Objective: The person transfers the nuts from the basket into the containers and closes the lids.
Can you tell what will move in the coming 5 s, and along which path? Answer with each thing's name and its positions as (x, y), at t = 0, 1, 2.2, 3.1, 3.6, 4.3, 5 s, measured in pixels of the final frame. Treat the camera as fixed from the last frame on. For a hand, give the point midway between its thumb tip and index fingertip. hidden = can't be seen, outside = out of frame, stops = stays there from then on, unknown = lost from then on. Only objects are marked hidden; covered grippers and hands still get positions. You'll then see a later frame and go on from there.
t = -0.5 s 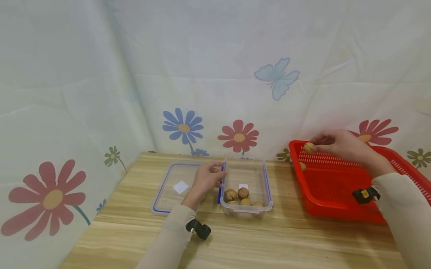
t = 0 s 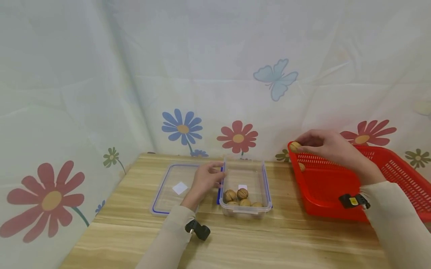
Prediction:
brown walnut: (295, 147) (260, 171) (254, 188) (256, 194) stops
right hand: (290, 147) (257, 170) (248, 187) (259, 175) (273, 161) (289, 147) (293, 151)

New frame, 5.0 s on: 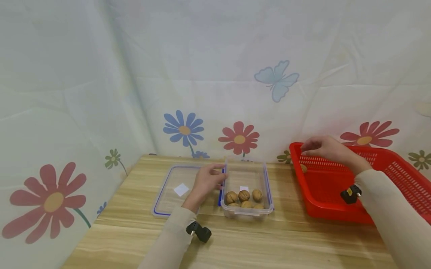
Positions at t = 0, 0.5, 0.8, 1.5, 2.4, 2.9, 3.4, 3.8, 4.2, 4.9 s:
brown walnut: (304, 169) (304, 169) (304, 169) (304, 169) (305, 173) (306, 166) (307, 159) (307, 153) (305, 148) (287, 152)
right hand: (295, 153) (297, 158) (296, 161) (295, 166) (297, 171) (298, 165) (301, 159) (302, 153) (300, 148) (285, 153)

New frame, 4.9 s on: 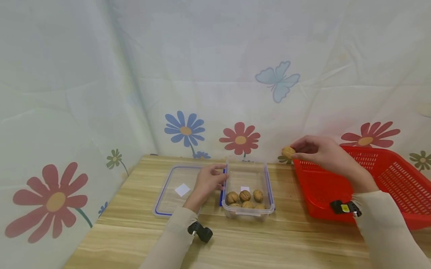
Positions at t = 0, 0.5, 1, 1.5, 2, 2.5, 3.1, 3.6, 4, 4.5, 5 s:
brown walnut: (288, 152) (273, 158) (255, 166) (244, 173) (240, 177) (238, 180) (236, 185) (236, 189) stops
right hand: (286, 153) (270, 158) (253, 166) (242, 172) (238, 176) (235, 179) (233, 183) (233, 183) (234, 182) (230, 178) (224, 170)

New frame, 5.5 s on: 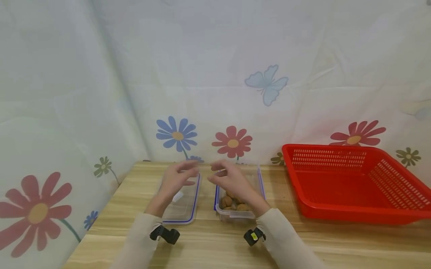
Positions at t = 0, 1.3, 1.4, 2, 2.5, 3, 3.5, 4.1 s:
clear plastic lid with blue trim: (176, 196) (176, 196) (176, 196) (176, 196) (173, 197) (169, 196) (168, 193) (172, 186)
left hand: (195, 165) (165, 169) (164, 170) (158, 178) (156, 185) (150, 185) (149, 180) (151, 174)
right hand: (206, 171) (184, 174) (183, 177) (185, 183) (188, 186) (187, 185) (189, 184) (192, 176)

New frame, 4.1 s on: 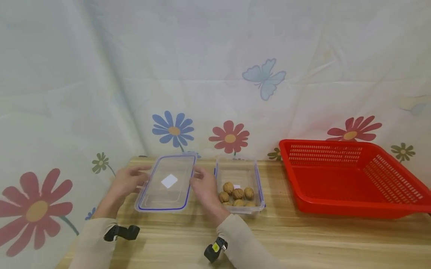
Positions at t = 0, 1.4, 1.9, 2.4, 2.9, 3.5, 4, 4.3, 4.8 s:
clear plastic lid with blue trim: (168, 182) (206, 169) (221, 167) (229, 165) (233, 162) (235, 156) (236, 147) (235, 141) (234, 143)
left hand: (148, 170) (183, 157) (196, 156) (203, 153) (206, 152) (208, 152) (209, 148) stops
right hand: (189, 172) (226, 158) (239, 156) (247, 154) (252, 153) (254, 150) (250, 149) stops

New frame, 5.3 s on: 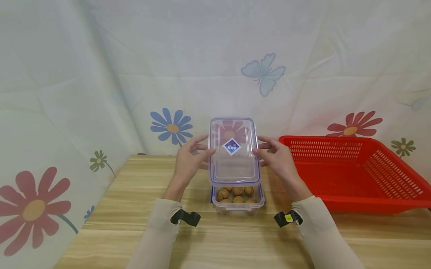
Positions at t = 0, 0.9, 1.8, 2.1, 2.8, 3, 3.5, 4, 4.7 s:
clear plastic lid with blue trim: (234, 150) (235, 161) (237, 172) (237, 174) (237, 177) (237, 177) (236, 178) (232, 176) (231, 176)
left hand: (208, 142) (211, 152) (214, 162) (214, 163) (215, 167) (215, 167) (214, 167) (209, 166) (209, 170)
right hand: (251, 143) (251, 152) (250, 164) (250, 166) (250, 169) (250, 169) (249, 170) (246, 168) (245, 172)

